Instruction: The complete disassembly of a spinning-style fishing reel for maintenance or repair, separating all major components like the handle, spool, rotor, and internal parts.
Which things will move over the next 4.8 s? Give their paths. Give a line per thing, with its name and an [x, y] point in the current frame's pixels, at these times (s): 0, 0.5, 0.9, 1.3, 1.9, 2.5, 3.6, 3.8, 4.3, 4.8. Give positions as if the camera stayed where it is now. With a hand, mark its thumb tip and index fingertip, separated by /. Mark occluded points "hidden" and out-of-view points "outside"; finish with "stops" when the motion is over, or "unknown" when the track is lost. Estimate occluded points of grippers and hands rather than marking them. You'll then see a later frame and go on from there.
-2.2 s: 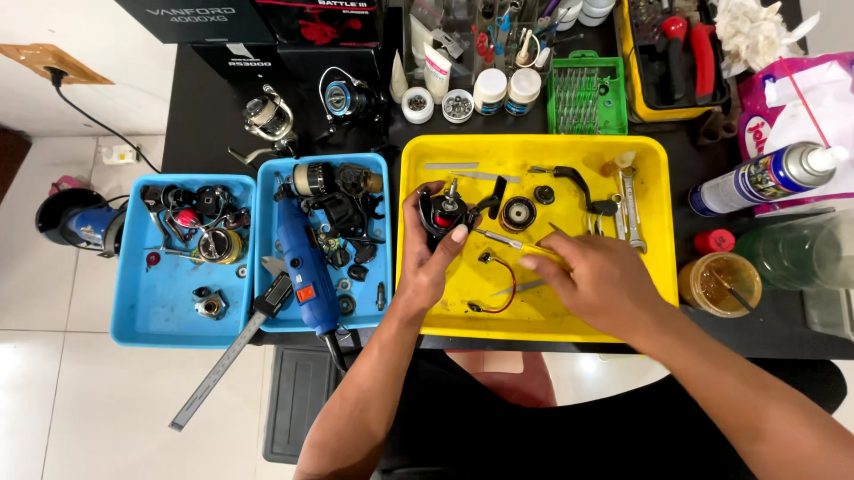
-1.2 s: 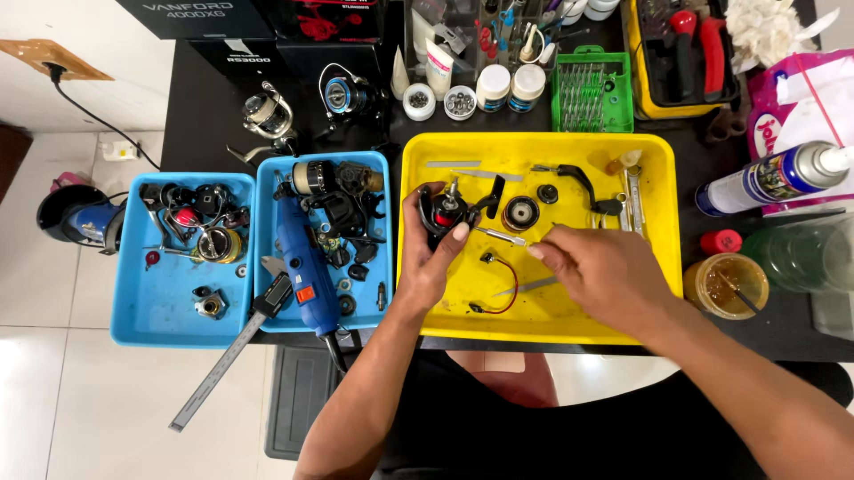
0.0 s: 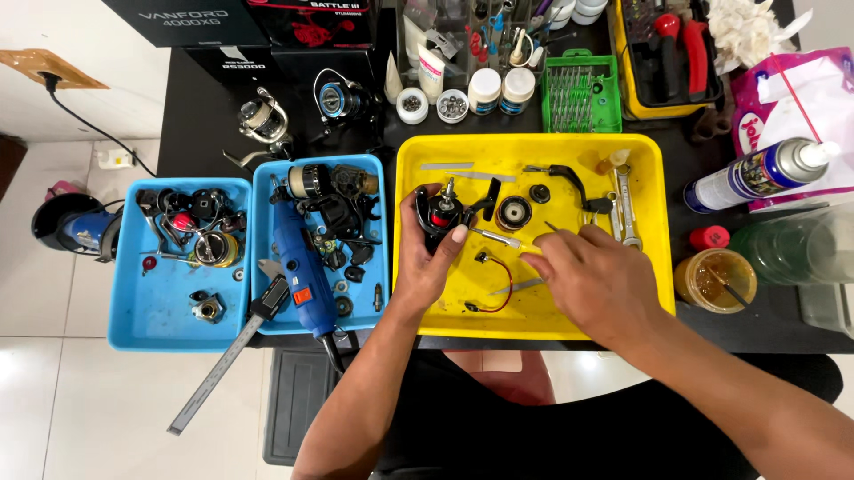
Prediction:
black and red spinning reel body: [444, 215] [444, 216] [444, 216] [442, 217] [450, 219] [450, 216] [325, 235] [341, 232] [385, 226] [447, 223]
yellow-handled screwdriver: [527, 248] [531, 248] [532, 247] [530, 248] [512, 218] [510, 212] [424, 232] [426, 233] [508, 199] [540, 188]
left hand: [460, 227]/[436, 184] [471, 236]/[436, 188] [469, 238]/[434, 186] [467, 240]/[433, 186] [473, 239]/[434, 183] [475, 239]/[429, 185] [347, 248]/[289, 207] [362, 246]/[313, 206] [408, 240]/[365, 197] [430, 233]/[434, 183]
right hand: [534, 262]/[541, 255] [532, 259]/[545, 251] [533, 254]/[540, 245] [538, 259]/[547, 243] [490, 240]/[488, 227] [496, 233]/[493, 226] [423, 242]/[424, 239] [423, 240]/[426, 245] [492, 214]/[489, 215] [515, 206]/[512, 215]

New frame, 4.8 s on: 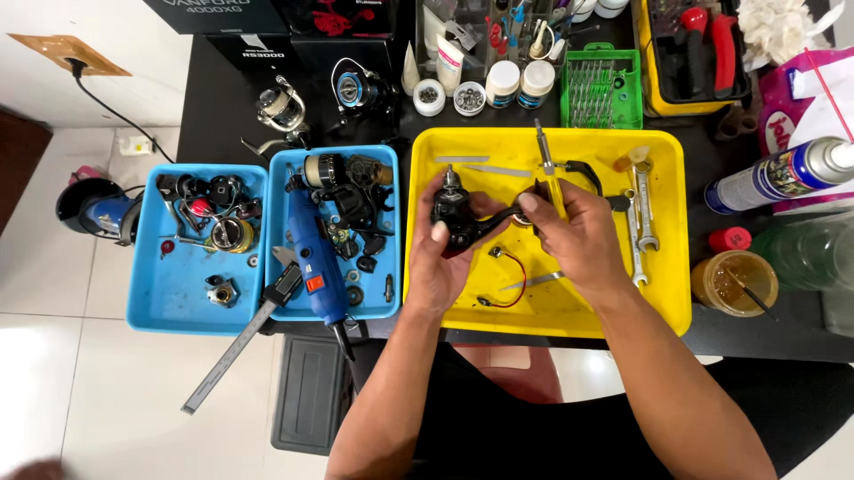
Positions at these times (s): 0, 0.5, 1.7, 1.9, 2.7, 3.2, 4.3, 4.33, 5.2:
yellow-handled screwdriver: [552, 184] [568, 186] [517, 251] [519, 250] [527, 257] [532, 248] stops
left hand: [440, 227]/[446, 177] [432, 207]/[458, 178] [456, 204]/[454, 178] [458, 205]/[455, 178] [476, 216]/[454, 179] [482, 217]/[456, 179] [490, 241]/[456, 202] [491, 240]/[456, 201] [479, 229]/[449, 198]
right hand: [526, 202]/[524, 211] [539, 198]/[545, 222] [530, 260]/[515, 248] [531, 260]/[517, 250] [533, 257]/[513, 275] [535, 262]/[535, 241] [533, 257]/[538, 263] [533, 258]/[538, 262] [527, 259]/[541, 252]

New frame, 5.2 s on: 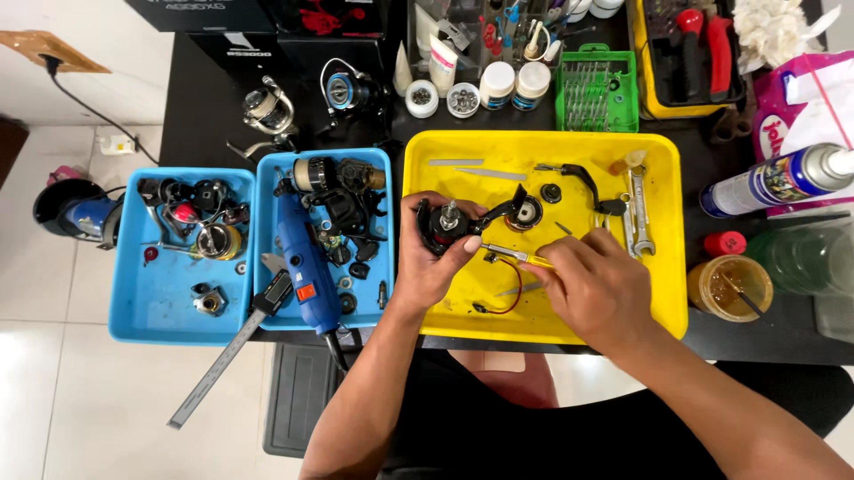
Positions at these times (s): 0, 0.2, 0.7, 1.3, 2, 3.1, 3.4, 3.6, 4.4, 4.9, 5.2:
left hand: [479, 238]/[447, 205] [485, 245]/[452, 209] [473, 236]/[443, 205] [470, 234]/[442, 204] [462, 228]/[434, 199] [464, 226]/[433, 196] [471, 231]/[437, 196] [475, 236]/[437, 196] [470, 236]/[435, 199] [471, 235]/[437, 197] [453, 225]/[437, 194]
right hand: [527, 269]/[542, 261] [526, 265]/[521, 298] [523, 260]/[527, 267] [526, 270]/[538, 263] [513, 271]/[522, 248] [531, 254]/[544, 259] [524, 249]/[530, 262] [525, 255]/[541, 247] [528, 256]/[529, 264] [519, 260]/[533, 242] [520, 262]/[539, 244]

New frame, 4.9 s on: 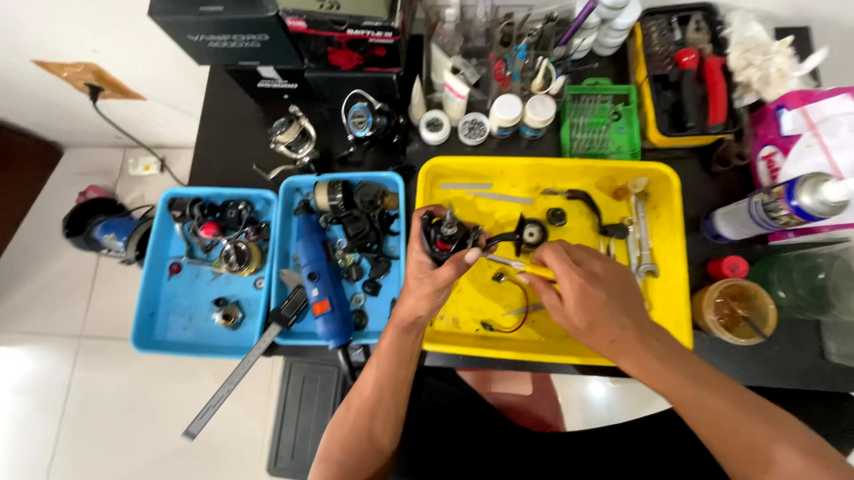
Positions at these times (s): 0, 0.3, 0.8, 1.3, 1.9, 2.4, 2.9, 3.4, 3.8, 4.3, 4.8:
black and red spinning reel body: [447, 236] [449, 237] [431, 227] [383, 231] [373, 244] [380, 244] [384, 244] [391, 249] [397, 249] [480, 243] [480, 247]
yellow-handled screwdriver: [532, 269] [543, 268] [533, 266] [501, 267] [509, 271] [514, 274] [521, 272] [497, 216] [508, 225] [598, 263] [550, 269]
red curved bail wire: [526, 305] [526, 305] [526, 305] [526, 305] [526, 305] [523, 321] [514, 309] [502, 261] [521, 285] stops
left hand: [479, 253]/[447, 217] [462, 243]/[447, 214] [449, 238]/[428, 206] [387, 232]/[366, 205] [387, 244]/[364, 221] [398, 243]/[372, 219] [396, 243]/[375, 219] [385, 249]/[380, 219] [396, 253]/[388, 217] [484, 256]/[479, 213] [475, 246]/[477, 218]
right hand: [525, 278]/[538, 260] [526, 279]/[544, 263] [522, 273]/[531, 273] [495, 274]/[483, 251] [463, 270]/[440, 255] [513, 302]/[500, 254] [516, 284]/[510, 280] [487, 218]/[481, 215] [507, 237]/[507, 223] [556, 245]/[556, 225] [527, 262]/[524, 246]

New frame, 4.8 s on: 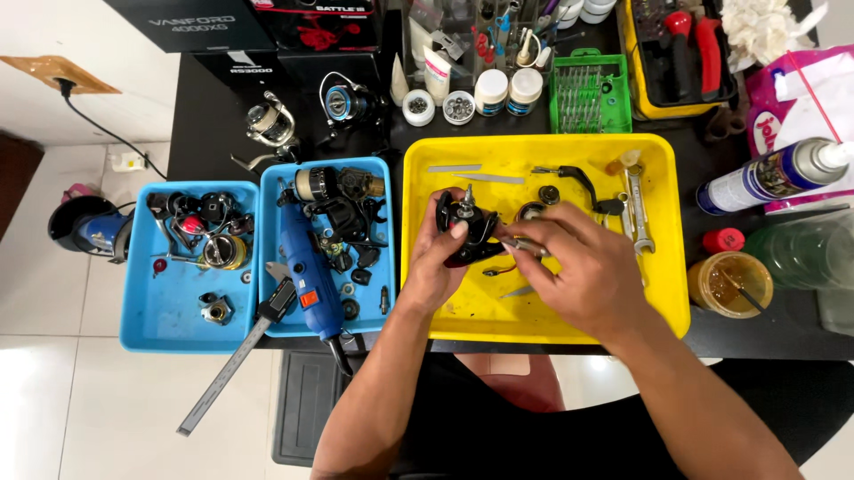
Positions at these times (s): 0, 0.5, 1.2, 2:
yellow-handled screwdriver: [538, 249] [524, 240] [527, 234] [523, 229]
left hand: [462, 228]/[464, 199] [452, 215]/[455, 196] [457, 204]/[463, 191] [454, 201]/[461, 192]
right hand: [515, 243]/[510, 227] [496, 243]/[493, 216] [492, 223]/[503, 208] [489, 232]/[498, 214]

